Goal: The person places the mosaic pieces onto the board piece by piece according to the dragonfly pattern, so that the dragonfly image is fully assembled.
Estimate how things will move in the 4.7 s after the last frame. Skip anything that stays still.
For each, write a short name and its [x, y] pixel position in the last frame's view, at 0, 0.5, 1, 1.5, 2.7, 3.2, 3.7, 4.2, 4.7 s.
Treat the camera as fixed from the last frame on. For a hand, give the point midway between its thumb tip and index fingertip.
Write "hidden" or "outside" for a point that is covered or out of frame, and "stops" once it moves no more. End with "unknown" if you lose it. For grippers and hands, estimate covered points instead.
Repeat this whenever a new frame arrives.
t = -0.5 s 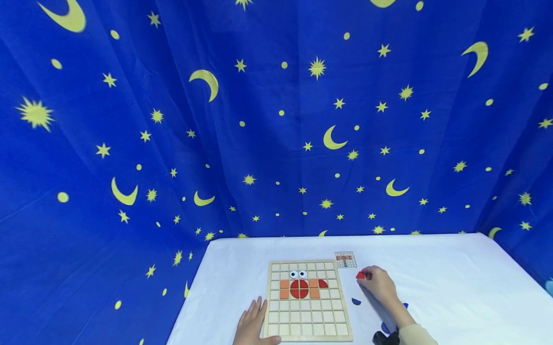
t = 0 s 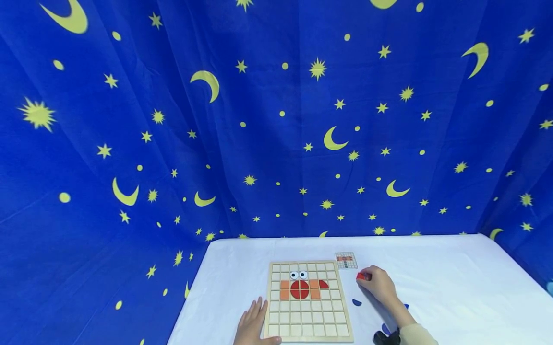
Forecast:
red quarter-circle mosaic piece: [362, 277] [349, 277] [332, 283] [326, 290] stops
right hand: [359, 279] [344, 279] [327, 287] [321, 291] [320, 290] [350, 277] [376, 276] stops

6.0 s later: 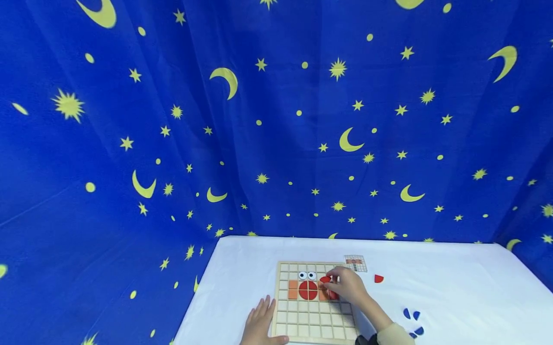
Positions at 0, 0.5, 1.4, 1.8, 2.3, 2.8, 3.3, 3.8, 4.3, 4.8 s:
red quarter-circle mosaic piece: [325, 280] [299, 280] [286, 284] stops
right hand: [322, 282] [296, 283] [282, 287] [281, 286] [280, 286] [289, 279] [326, 272] [357, 274] [372, 277] [380, 282]

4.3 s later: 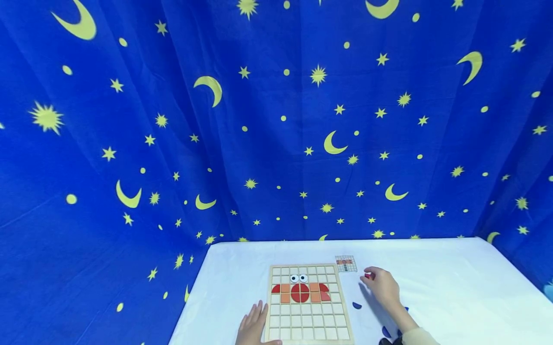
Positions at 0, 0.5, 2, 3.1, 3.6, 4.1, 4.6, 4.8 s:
red quarter-circle mosaic piece: [368, 276] [369, 277] [364, 278] [365, 279] [365, 279] [349, 276] [322, 281] [310, 286]
right hand: [361, 276] [369, 280] [360, 280] [364, 280] [365, 282] [347, 278] [320, 283] [307, 287]

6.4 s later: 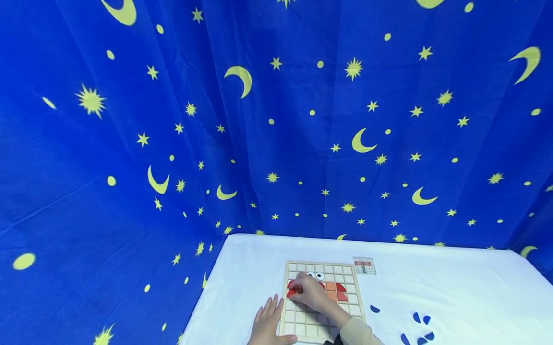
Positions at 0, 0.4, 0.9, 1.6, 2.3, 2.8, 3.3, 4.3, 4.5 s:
blue half-circle mosaic piece: [375, 309] [375, 309] [375, 309] [375, 309] [375, 309] [376, 309] [372, 308] [319, 309] [314, 308]
right hand: [287, 294] [287, 294] [298, 290] [346, 292] [373, 305] [374, 310] [370, 313] [317, 314] [312, 314]

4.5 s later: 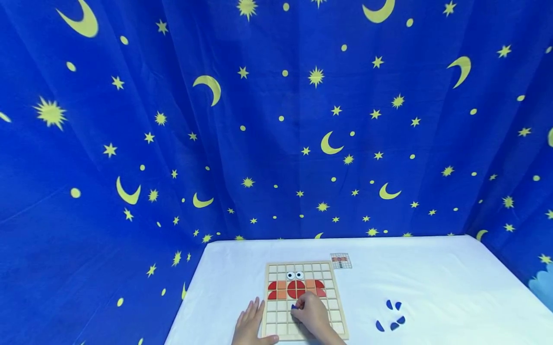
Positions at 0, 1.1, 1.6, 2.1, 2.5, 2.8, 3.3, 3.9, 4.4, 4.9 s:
blue half-circle mosaic piece: [379, 326] [379, 326] [379, 326] [379, 326] [379, 326] [375, 325] [374, 325] [369, 320] [332, 309] [304, 310]
right hand: [292, 312] [296, 309] [332, 309] [366, 317] [381, 328] [377, 330] [375, 327] [367, 322] [329, 309] [301, 310]

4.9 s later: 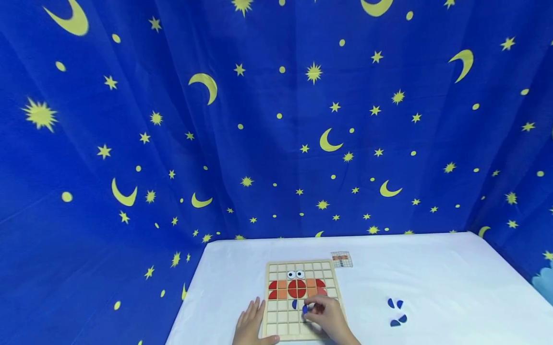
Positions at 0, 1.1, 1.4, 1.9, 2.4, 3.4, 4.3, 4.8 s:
blue half-circle mosaic piece: [305, 310] [296, 317] stops
blue half-circle mosaic piece: [391, 303] [391, 303] [391, 303] [391, 303] [391, 303] [391, 303] [391, 301] [376, 300]
right hand: [302, 310] [291, 321] [291, 321] [293, 320] [344, 301] [388, 305] [387, 303] [372, 302]

